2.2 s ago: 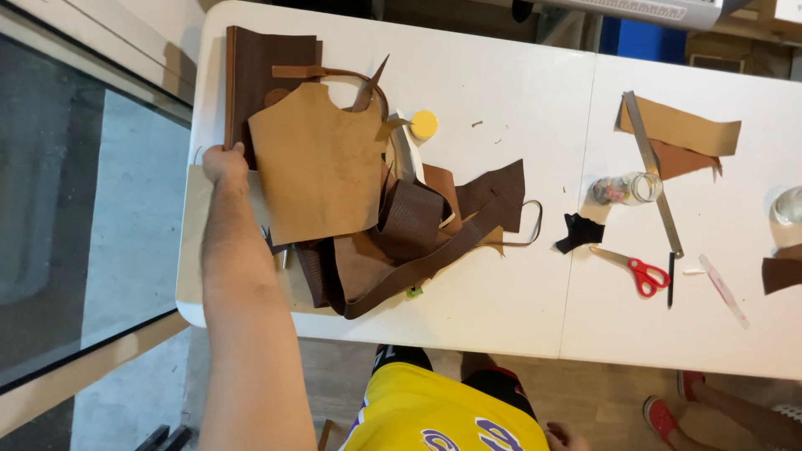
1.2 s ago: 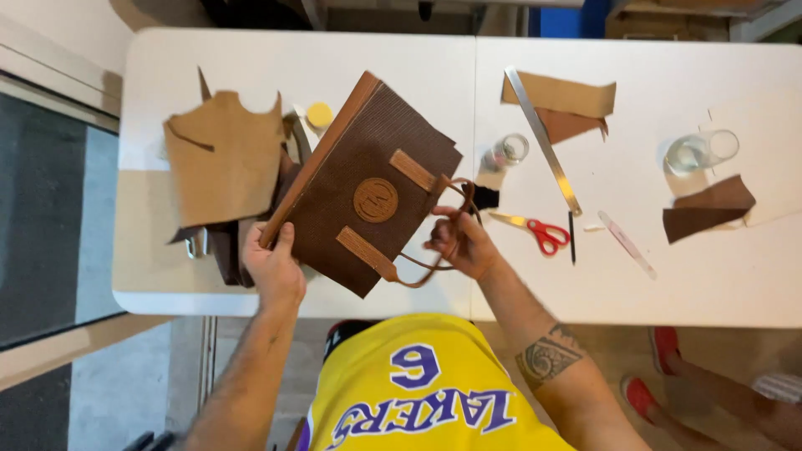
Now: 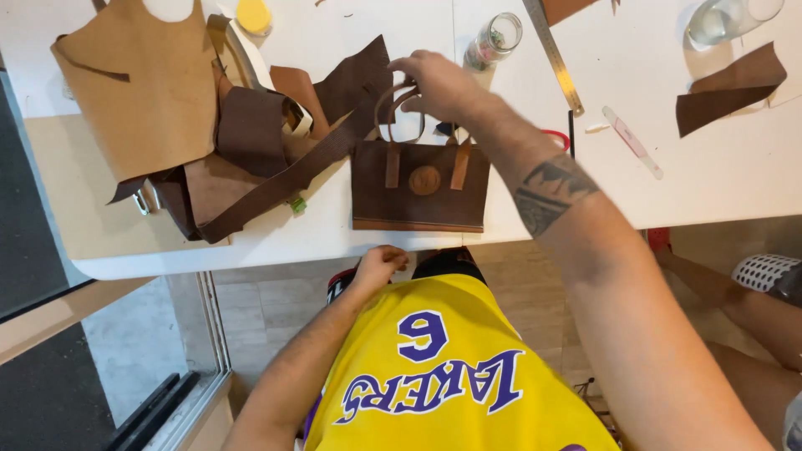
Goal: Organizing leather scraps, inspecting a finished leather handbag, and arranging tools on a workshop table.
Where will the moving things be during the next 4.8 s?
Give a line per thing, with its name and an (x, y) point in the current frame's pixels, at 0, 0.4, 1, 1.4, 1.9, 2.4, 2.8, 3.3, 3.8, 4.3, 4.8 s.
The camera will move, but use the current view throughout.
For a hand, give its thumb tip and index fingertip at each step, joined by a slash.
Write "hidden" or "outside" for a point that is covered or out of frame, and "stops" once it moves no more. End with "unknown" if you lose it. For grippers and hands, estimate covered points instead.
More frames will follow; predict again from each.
left hand: (404, 259)/(406, 254) (363, 205)/(346, 199) (371, 208)/(358, 200) (370, 218)/(359, 207) (369, 230)/(362, 225) (368, 226)/(363, 226) (364, 223)/(360, 224) (354, 231)/(357, 231) (356, 228)/(355, 228) stops
right hand: (406, 109)/(396, 71) (483, 187)/(494, 177) (478, 184)/(491, 177) (485, 184)/(499, 172) (495, 213)/(498, 209) (496, 215)/(497, 214) (498, 213)/(496, 215) (485, 228)/(484, 229) (481, 231)/(482, 231) (482, 230)/(484, 230) (461, 245)/(475, 223)

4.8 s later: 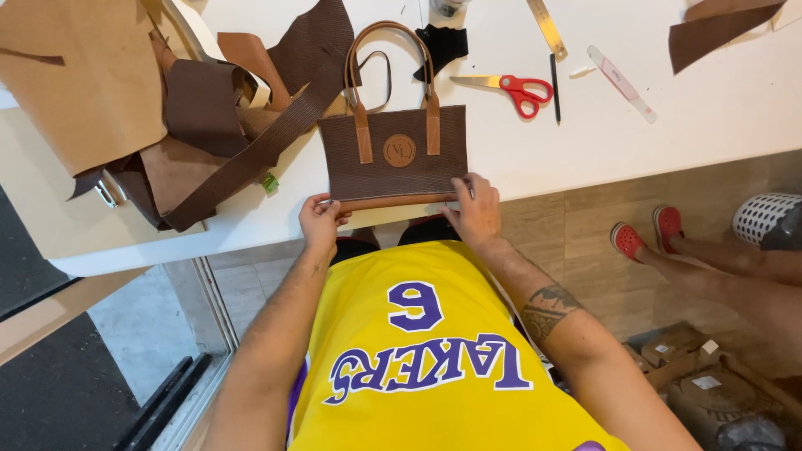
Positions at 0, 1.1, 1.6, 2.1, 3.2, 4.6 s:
brown leather handbag: (397, 154) (375, 156) (297, 173) stops
large tan leather sheet: (85, 81) (50, 72) outside outside (161, 186) (238, 236)
left hand: (336, 202)/(330, 197) (187, 149)/(158, 105) outside outside (237, 237)/(249, 202) (258, 277)/(285, 217)
right hand: (443, 207)/(456, 182) (349, 214)/(347, 203) (189, 157)/(184, 149) outside (254, 282)/(283, 241) (251, 261)/(268, 239)

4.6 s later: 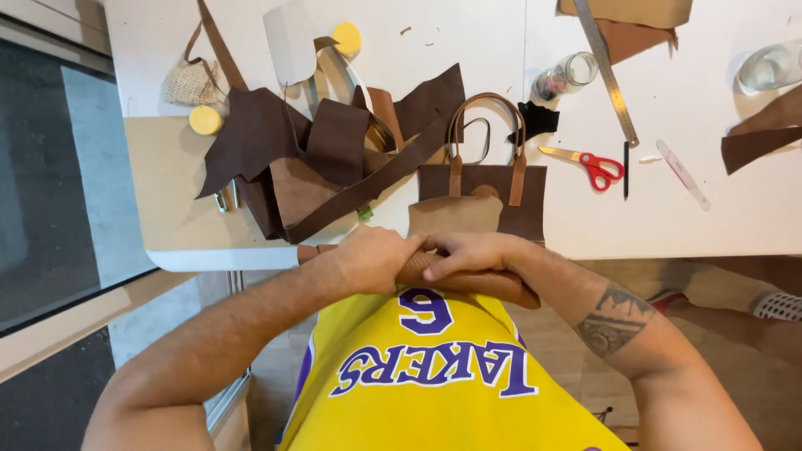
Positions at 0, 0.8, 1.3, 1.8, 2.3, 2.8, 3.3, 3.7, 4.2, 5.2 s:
large tan leather sheet: (451, 251) (482, 147) (465, 150) (464, 153) (422, 180) (156, 172) (171, 171) (168, 154) (175, 179) (175, 179)
large dark brown leather sheet: (320, 169) (320, 169) (320, 169) (320, 169) (320, 169) (320, 169) (320, 169) (305, 143) (384, 126) (472, 101)
left hand: (397, 292)/(423, 242) (423, 227)/(422, 163) (430, 207)/(431, 132) (447, 217)/(418, 135) (448, 239)/(422, 164) (185, 198)/(149, 180) (191, 191)/(148, 165) (216, 205)/(169, 177) (372, 189)/(319, 139) (468, 227)/(414, 167)
right hand: (419, 275)/(409, 260) (435, 197)/(477, 143) (458, 157)/(476, 132) (473, 151)/(472, 128) (438, 170)/(432, 133) (428, 205)/(428, 197) (368, 232)/(361, 193) (383, 171)/(381, 171) (481, 100)/(477, 107) (536, 95)/(547, 64)

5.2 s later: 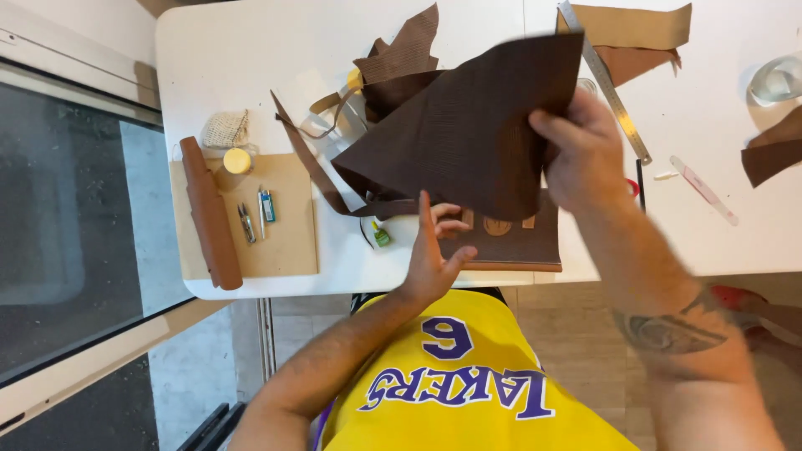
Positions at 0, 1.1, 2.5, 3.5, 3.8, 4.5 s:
large dark brown leather sheet: (464, 132) (608, 78) (442, 157) (442, 177) (454, 202) (510, 176)
left hand: (472, 249)/(418, 194) (550, 226)/(562, 178) (426, 245)/(424, 228) (426, 244)/(433, 226) (424, 254)/(436, 228) (456, 170)/(433, 98)
right hand: (520, 123)/(527, 95) (447, 102)/(440, 100) (457, 249)/(453, 229) (457, 250)/(455, 234) (451, 270)/(457, 253) (524, 220)/(500, 176)

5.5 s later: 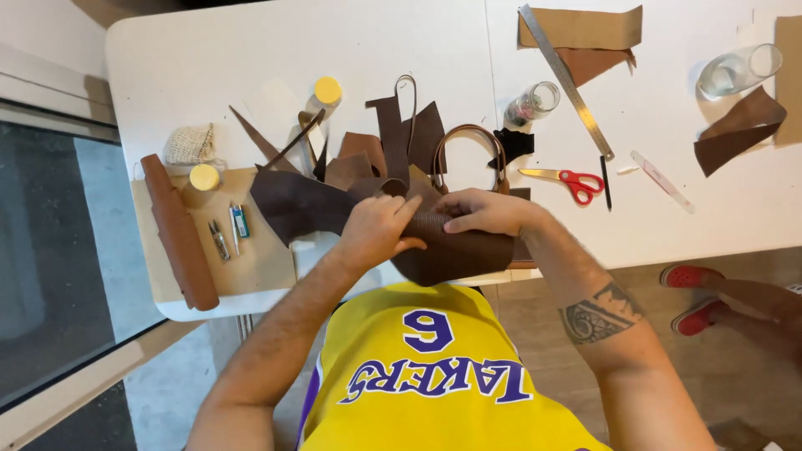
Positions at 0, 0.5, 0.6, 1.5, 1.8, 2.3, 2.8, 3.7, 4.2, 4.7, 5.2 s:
large dark brown leather sheet: (426, 236) (407, 214) (396, 210) (396, 251) (414, 254) (413, 279) (405, 306) (395, 199) (412, 82) (335, 88) (311, 87)
bunch of dark brown leather scraps: (357, 179) (357, 179) (357, 179) (357, 179) (357, 179) (357, 179) (357, 179) hidden hidden (382, 214) (374, 204)
left hand: (426, 251)/(421, 205) (375, 231)/(374, 169) (360, 229)/(364, 179) (366, 231)/(361, 240) (354, 268)/(362, 228) (348, 273)/(362, 255) (370, 338)/(372, 318) (317, 236)/(329, 172) (444, 181)/(387, 87) (367, 87)/(338, 63) (337, 113)/(308, 90)
right hand: (441, 237)/(430, 213) (460, 248)/(448, 223) (474, 227)/(463, 197) (466, 243)/(460, 229) (472, 271)/(460, 234) (479, 261)/(453, 245) (455, 315)/(448, 288) (479, 212)/(462, 193) (422, 61)/(396, 64) (438, 132)/(392, 142) (420, 233)/(400, 213)

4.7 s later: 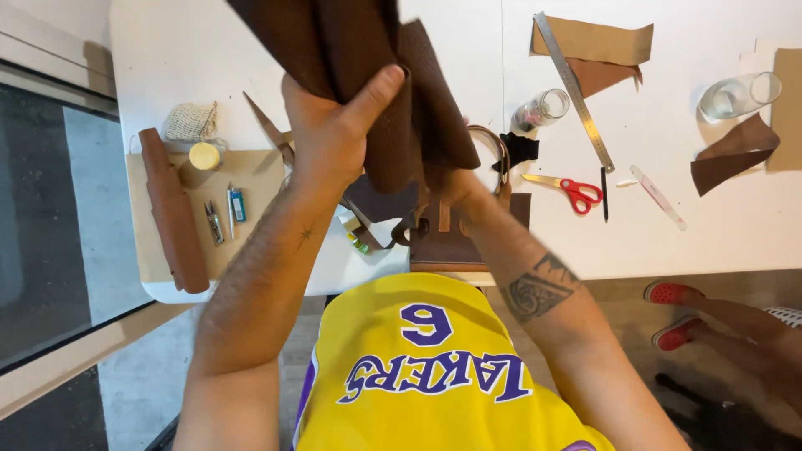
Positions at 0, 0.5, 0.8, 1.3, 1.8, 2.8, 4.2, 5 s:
large dark brown leather sheet: (363, 69) (330, 70) (364, 187) (400, 258) (371, 250) hidden (182, 194) (180, 196)
bunch of dark brown leather scraps: (395, 203) (388, 192) (509, 152) (410, 234) (367, 227) hidden (201, 181) (206, 181)
reddish-brown leather scrap with a hole: (362, 149) (362, 149) (362, 149) (362, 149) (362, 149) (362, 149) (384, 113) (188, 176)
left hand: (397, 71)/(369, 44) (354, 99)/(327, 73) (369, 191)/(365, 173) (381, 271)/(372, 269) (362, 283)/(359, 175) unknown
right hand: (452, 127)/(404, 134) (426, 227)/(408, 206) (425, 153)/(432, 161) (425, 243)/(390, 210) (370, 220)/(352, 202) (427, 206)/(425, 192) (399, 186)/(400, 147) (392, 217)/(381, 186)

